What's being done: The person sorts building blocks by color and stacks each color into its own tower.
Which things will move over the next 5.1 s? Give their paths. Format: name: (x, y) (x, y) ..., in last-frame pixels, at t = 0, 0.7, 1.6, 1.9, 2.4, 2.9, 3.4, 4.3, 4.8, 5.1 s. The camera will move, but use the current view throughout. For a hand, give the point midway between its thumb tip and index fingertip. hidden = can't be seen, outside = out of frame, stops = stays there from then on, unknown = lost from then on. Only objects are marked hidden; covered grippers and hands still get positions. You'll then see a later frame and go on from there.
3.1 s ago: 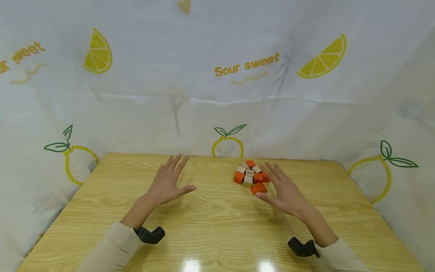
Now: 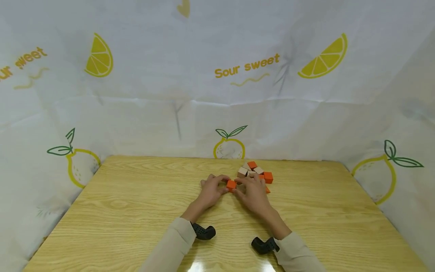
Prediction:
orange cube: (231, 185) (220, 193) (206, 202) stops
left hand: (235, 185) (223, 193) (209, 203) (206, 204) stops
right hand: (238, 186) (226, 195) (212, 204) (211, 205) (211, 205) (228, 188) (255, 175) (275, 175) (275, 177) (274, 178)

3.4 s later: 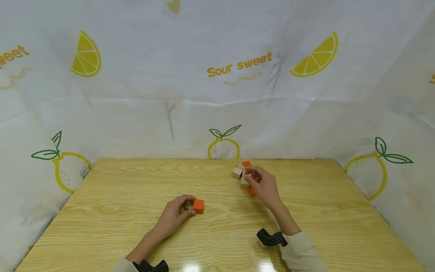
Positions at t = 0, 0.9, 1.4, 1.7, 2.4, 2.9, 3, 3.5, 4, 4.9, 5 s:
orange cube: (263, 177) (263, 177) (263, 176) (263, 176) (265, 174) (261, 169) (259, 168) (246, 171) (230, 180) (213, 196) (211, 198)
right hand: (250, 175) (270, 174) (270, 176) (269, 178) (272, 173) (268, 169) (266, 169) (252, 173) (237, 181) (219, 198) (217, 199)

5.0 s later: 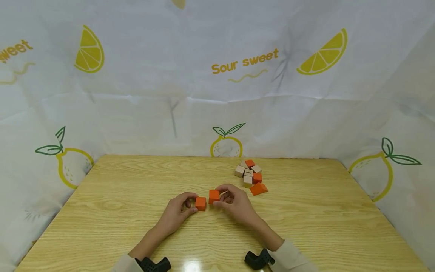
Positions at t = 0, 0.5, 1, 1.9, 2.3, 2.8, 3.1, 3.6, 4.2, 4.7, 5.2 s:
right hand: (220, 198) (217, 204) (216, 205) (215, 203) (224, 192) (249, 175) (260, 171) (265, 172) (265, 176) stops

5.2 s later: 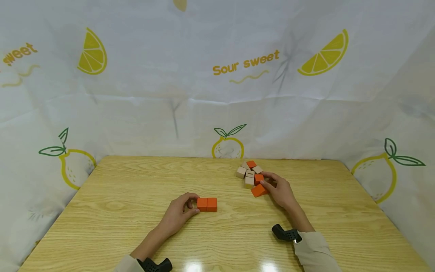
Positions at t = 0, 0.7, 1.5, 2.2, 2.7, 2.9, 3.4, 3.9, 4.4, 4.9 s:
orange cube: (259, 178) (260, 178) (260, 174) (249, 177) (242, 177) (236, 179) (221, 186) (207, 194) (201, 198) (202, 198)
right hand: (267, 178) (269, 178) (267, 174) (257, 177) (249, 177) (243, 179) (228, 187) (214, 193) (208, 199) (208, 199)

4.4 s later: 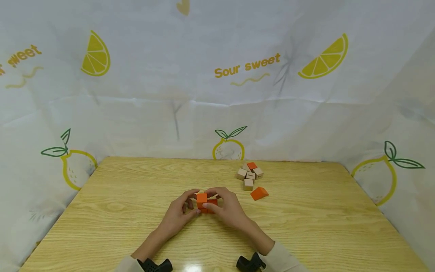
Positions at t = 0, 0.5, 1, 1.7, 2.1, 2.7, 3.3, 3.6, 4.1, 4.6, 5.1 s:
right hand: (208, 200) (209, 201) (209, 202) (210, 201) (210, 202) (215, 193) (245, 170) (251, 166) (257, 165) stops

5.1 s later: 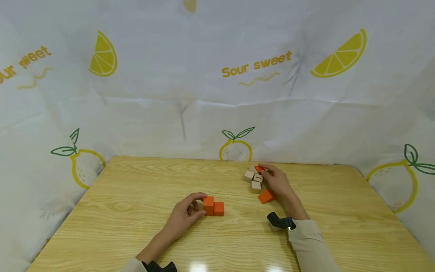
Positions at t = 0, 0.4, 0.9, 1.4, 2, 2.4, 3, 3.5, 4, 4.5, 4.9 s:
orange cube: (259, 169) (261, 170) (262, 171) (262, 171) (265, 168) (265, 164) (250, 168) (238, 176) (226, 189) (220, 197) (219, 200)
right hand: (266, 169) (267, 169) (270, 170) (272, 169) (272, 167) (272, 163) (258, 167) (246, 175) (232, 188) (227, 196) (225, 199)

